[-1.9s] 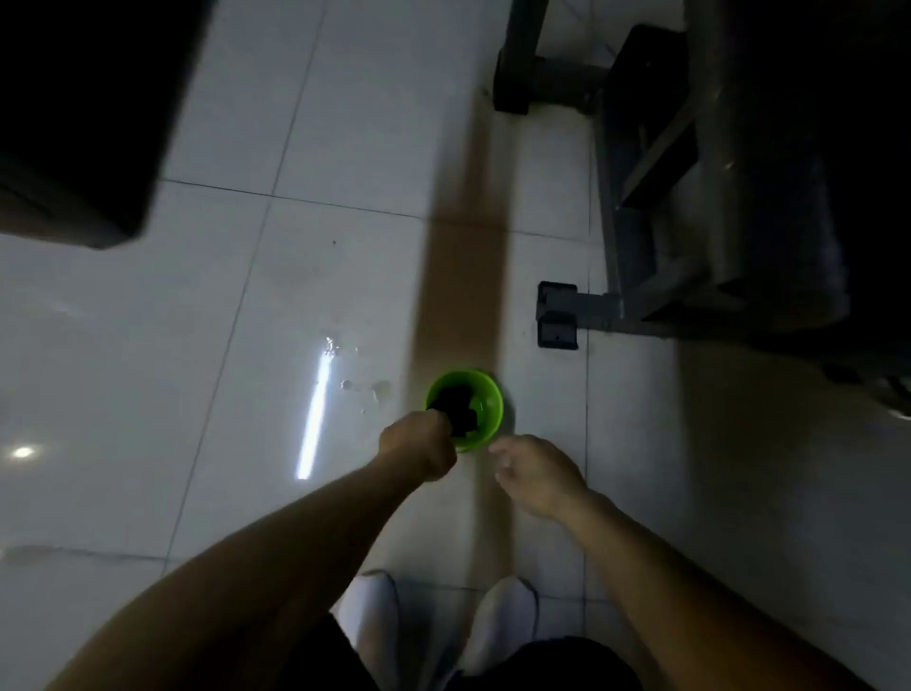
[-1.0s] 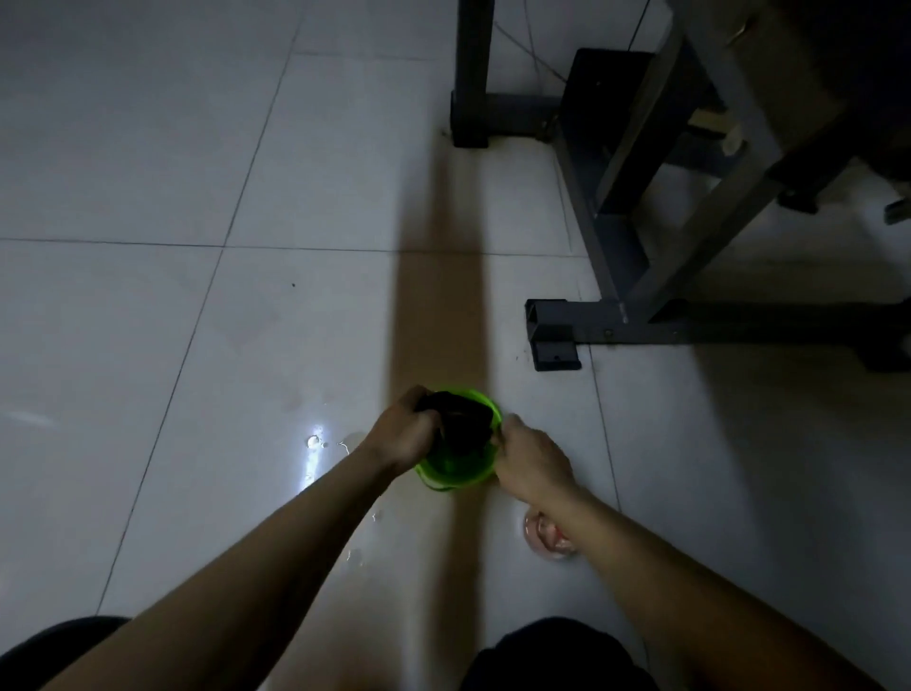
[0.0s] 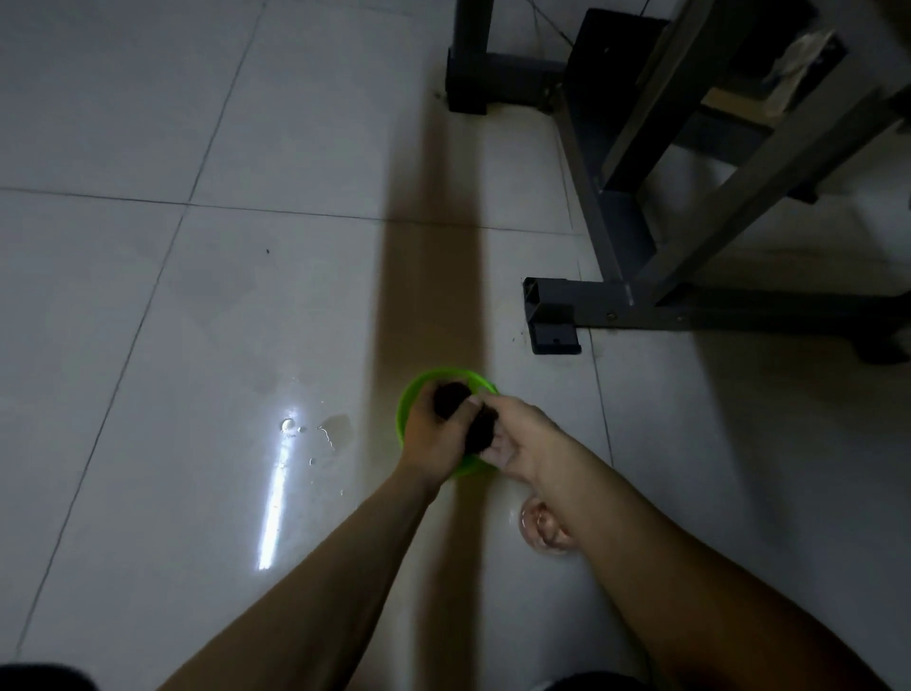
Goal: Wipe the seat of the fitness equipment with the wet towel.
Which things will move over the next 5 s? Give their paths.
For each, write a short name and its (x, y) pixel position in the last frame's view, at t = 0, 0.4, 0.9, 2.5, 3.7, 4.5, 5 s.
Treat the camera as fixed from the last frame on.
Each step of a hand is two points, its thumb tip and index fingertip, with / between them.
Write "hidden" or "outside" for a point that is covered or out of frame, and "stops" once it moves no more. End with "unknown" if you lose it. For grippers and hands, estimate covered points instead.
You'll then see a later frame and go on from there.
dark red towel: (467, 416) (460, 410) (456, 399) outside hidden hidden hidden
clear pink spray bottle with white and red nozzle: (544, 524) (544, 524) (553, 505) outside hidden hidden outside
left hand: (472, 402)/(462, 390) (512, 431)/(474, 416) (458, 411)/(460, 418) outside unknown
right hand: (477, 400)/(469, 411) (625, 473)/(622, 455) (544, 500)/(560, 447) unknown

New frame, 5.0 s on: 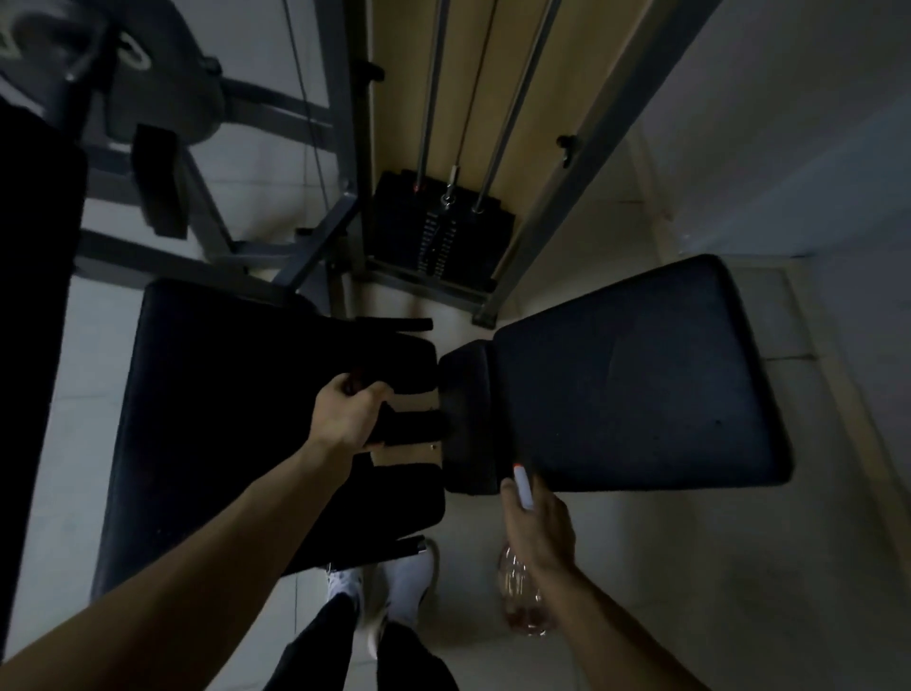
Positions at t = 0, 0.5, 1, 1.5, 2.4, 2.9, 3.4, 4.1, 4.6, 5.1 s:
dark red towel: (359, 390) (299, 426) hidden hidden (562, 330) (751, 378) (707, 365) (652, 350) (626, 317) (605, 289)
clear pink spray bottle with white and red nozzle: (524, 567) (502, 524) outside outside outside hidden hidden hidden hidden hidden
left hand: (387, 382)/(379, 379) (326, 397)/(319, 392) unknown
right hand: (509, 478)/(515, 474) (473, 447)/(483, 457) outside unknown

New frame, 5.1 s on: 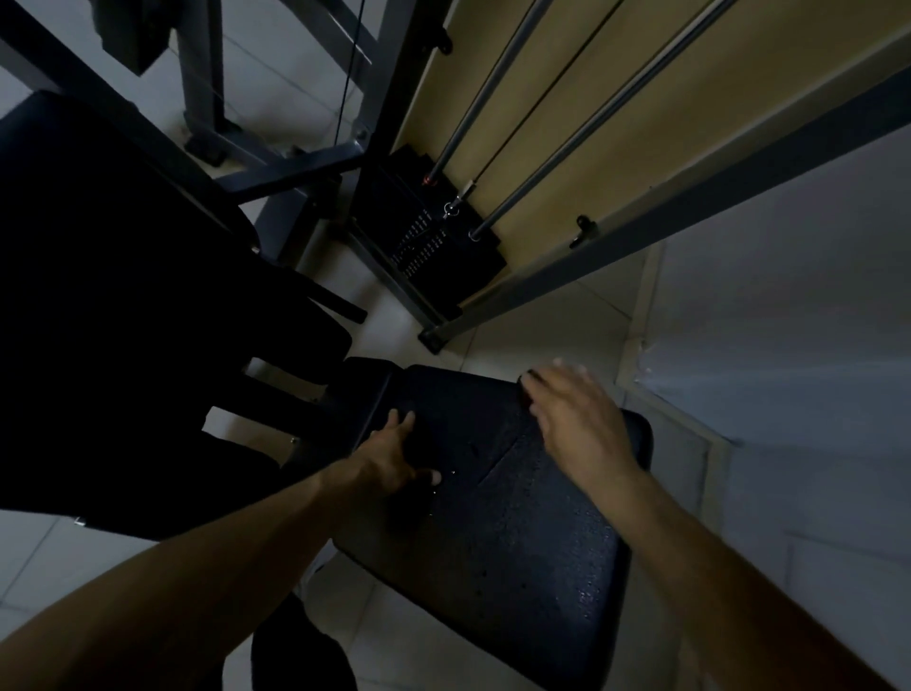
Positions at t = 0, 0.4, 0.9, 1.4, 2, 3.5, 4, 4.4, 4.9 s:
dark red towel: (530, 388) (494, 384) (455, 379) (419, 375) hidden hidden hidden hidden (459, 602)
left hand: (437, 477)/(409, 408) (427, 487)/(408, 412) (413, 495)/(389, 413) (406, 494)/(377, 422) (388, 503)/(355, 436) (300, 557)/(315, 494) (320, 556)/(334, 503) (331, 559)/(342, 498) (366, 574)/(387, 505)
right hand: (546, 413)/(537, 384) (500, 482)/(468, 443) (475, 448)/(446, 414) (449, 412)/(429, 386) (401, 431)/(388, 409) (400, 435)/(380, 417) (434, 436)/(410, 414) (417, 547)/(377, 535) (484, 593)/(444, 580)

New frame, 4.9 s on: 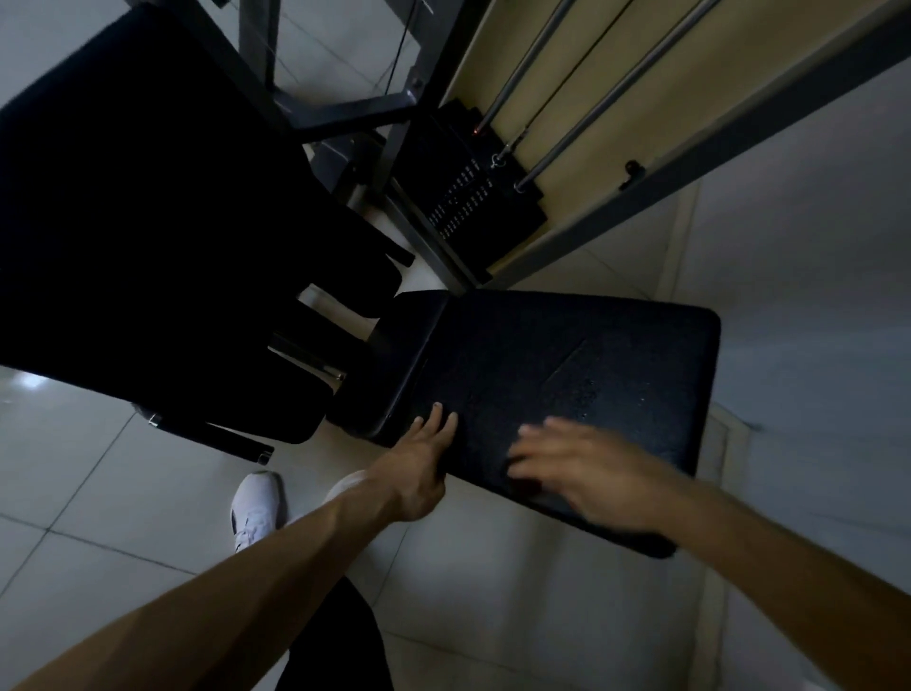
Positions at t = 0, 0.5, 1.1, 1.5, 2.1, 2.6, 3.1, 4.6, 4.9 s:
dark red towel: (530, 482) (545, 500) (670, 422) (665, 515) (684, 300) (549, 312) hidden (598, 545) (652, 532)
left hand: (432, 467)/(451, 407) (460, 462)/(481, 406) (539, 466)/(569, 401) (642, 420)/(634, 359) (655, 334)/(567, 288) (567, 333)/(485, 307) (471, 382)/(412, 352) (527, 465)/(513, 426) (602, 471)/(602, 430)
right hand: (553, 475)/(515, 461) (579, 505)/(536, 483) (689, 443)/(672, 407) (674, 520)/(681, 471) (698, 293)/(673, 292) (534, 293)/(533, 302) (463, 299)/(450, 293) (612, 566)/(606, 572) (666, 548)/(638, 542)

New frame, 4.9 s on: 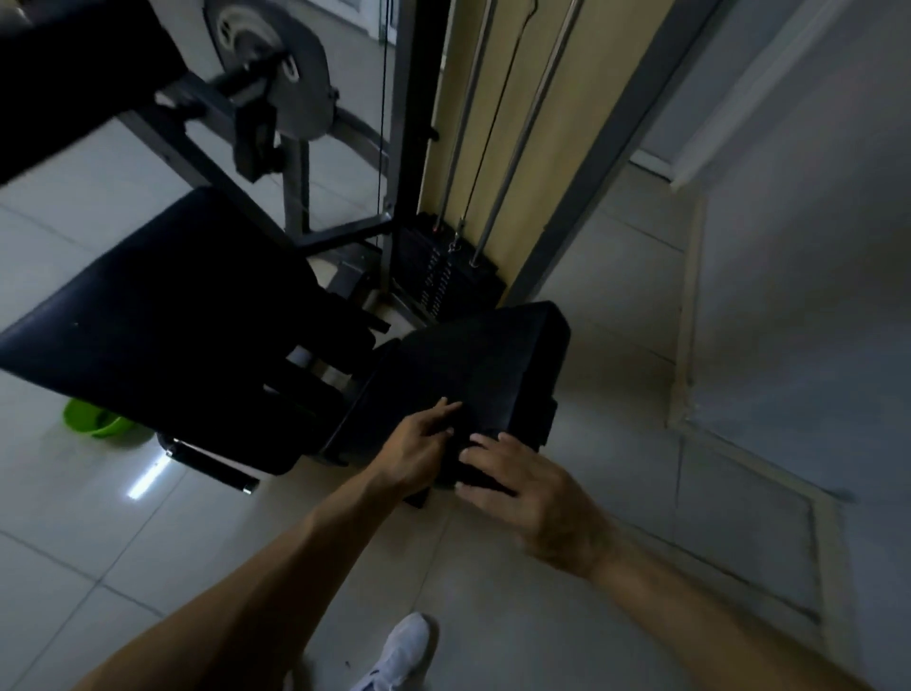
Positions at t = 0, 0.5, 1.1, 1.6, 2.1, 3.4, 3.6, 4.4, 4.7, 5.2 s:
dark red towel: (475, 467) (540, 287) (488, 340) (427, 358) hidden hidden hidden (410, 340) (383, 346) (394, 332)
left hand: (447, 428)/(458, 402) (483, 408)/(476, 378) (400, 427)/(410, 410) (381, 425)/(367, 406) (329, 412)/(341, 399) (305, 434)/(311, 432) (319, 428)/(323, 431) (362, 380)/(354, 382) (359, 377)/(355, 383) (356, 389)/(350, 389)
right hand: (492, 483)/(461, 475) (541, 300)/(528, 276) (490, 338)/(476, 324) (446, 362)/(418, 335) (376, 419)/(350, 411) (338, 395)/(324, 396) (364, 367)/(353, 366) (395, 340)/(394, 349) (378, 344)/(385, 351) (396, 334)/(398, 335)

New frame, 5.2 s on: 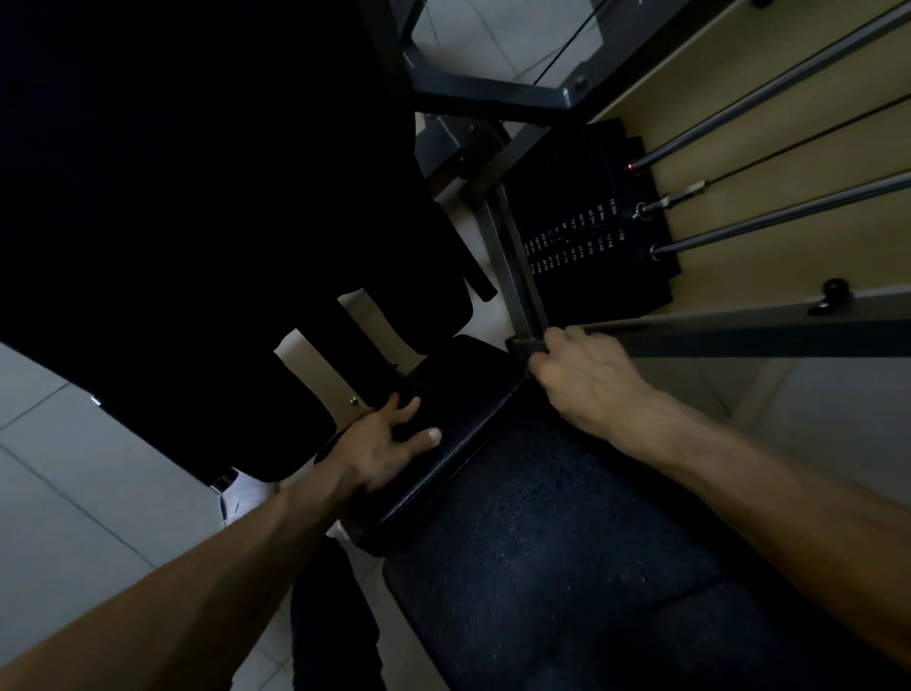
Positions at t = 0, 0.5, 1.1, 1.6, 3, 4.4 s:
dark red towel: (538, 359) (362, 523) (290, 538) (336, 525) (355, 518) (350, 468)
left hand: (443, 435)/(420, 397) (352, 493)/(373, 465) (284, 528)/(292, 521) (327, 510)/(328, 484) (315, 492)/(335, 472) (333, 439)/(354, 416)
right hand: (544, 371)/(540, 362) (378, 533)/(372, 514) (384, 502)/(385, 434) (387, 511)/(390, 439) (400, 536)/(379, 539) (359, 496)/(355, 483)

